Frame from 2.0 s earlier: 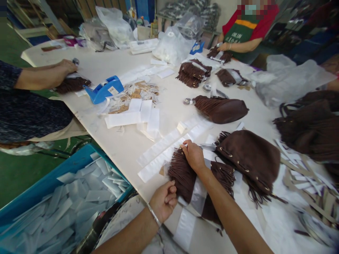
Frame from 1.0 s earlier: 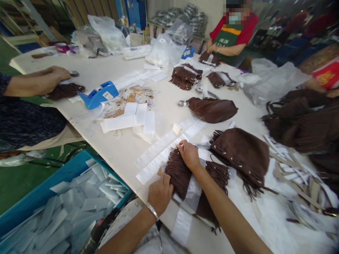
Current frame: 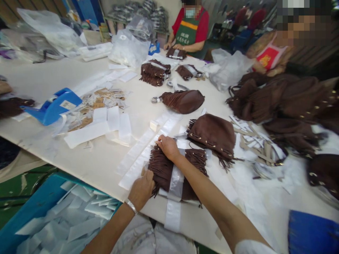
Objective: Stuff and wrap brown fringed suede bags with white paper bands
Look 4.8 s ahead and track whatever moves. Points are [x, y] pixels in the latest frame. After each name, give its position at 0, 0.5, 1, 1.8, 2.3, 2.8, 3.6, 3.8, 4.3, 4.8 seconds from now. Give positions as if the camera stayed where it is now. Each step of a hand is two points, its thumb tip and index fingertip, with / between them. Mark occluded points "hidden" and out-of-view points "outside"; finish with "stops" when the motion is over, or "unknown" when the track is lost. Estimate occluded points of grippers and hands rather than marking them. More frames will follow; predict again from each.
brown fringed bag with white band: [177, 174] [178, 173] [179, 173] [179, 177] [178, 177] [178, 177] [178, 179] [177, 179] stops
left hand: [151, 179]/[152, 179] [152, 179]/[151, 179] [151, 180]/[152, 179] [148, 186]/[153, 184] [150, 184]/[150, 179] [150, 180]/[154, 179] [150, 184]/[150, 184] [150, 184]/[150, 184] [145, 184]/[147, 183] [143, 187]/[147, 184]
right hand: [156, 141]/[159, 141] [200, 199]/[201, 173] [215, 196]/[207, 190] [209, 198]/[204, 198] [210, 198]/[206, 199] [196, 179]/[193, 179] [157, 147]/[162, 149] stops

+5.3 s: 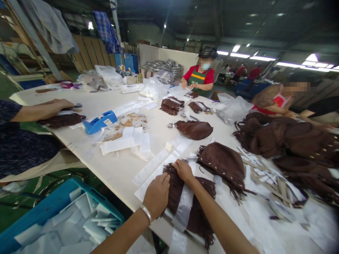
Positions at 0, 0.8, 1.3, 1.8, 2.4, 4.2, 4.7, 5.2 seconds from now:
brown fringed bag with white band: [186, 200] [185, 198] [186, 200] [183, 195] [174, 171] [159, 118] stops
brown fringed bag with gold eyelets: [222, 164] [222, 164] [222, 164] [222, 164] [222, 164] [222, 164] [220, 161] [233, 153]
left hand: [167, 186]/[170, 179] [166, 192]/[164, 187] [177, 196]/[174, 194] [169, 177]/[171, 174] [155, 163]/[158, 159] [156, 129]/[153, 126] [190, 149]/[190, 150] [204, 168]/[209, 161]
right hand: [174, 163]/[175, 166] [214, 204]/[217, 202] [215, 211]/[210, 212] [211, 210]/[204, 202] [189, 185]/[187, 181] unknown

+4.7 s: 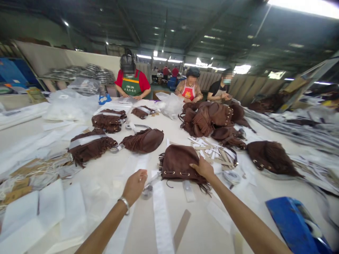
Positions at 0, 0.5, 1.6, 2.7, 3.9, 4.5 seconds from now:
brown fringed bag with gold eyelets: [181, 164] [188, 152] [210, 185] outside [171, 232] [171, 237]
left hand: [147, 175]/[148, 173] [170, 188]/[172, 175] [180, 178]/[180, 171] unknown
right hand: [193, 163]/[199, 157] [197, 145]/[196, 144] [216, 146]/[217, 143] outside [195, 251]/[185, 226] outside

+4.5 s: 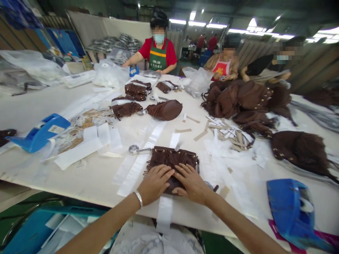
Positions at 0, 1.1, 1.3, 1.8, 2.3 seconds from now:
left hand: [166, 182]/[171, 171] [162, 176]/[154, 164] [161, 173]/[162, 171] [163, 171]/[162, 166] [160, 169]/[161, 169]
right hand: [177, 187]/[174, 174] [197, 176]/[196, 176] [197, 173]/[197, 163] [179, 172]/[173, 158] [176, 163]/[178, 154]

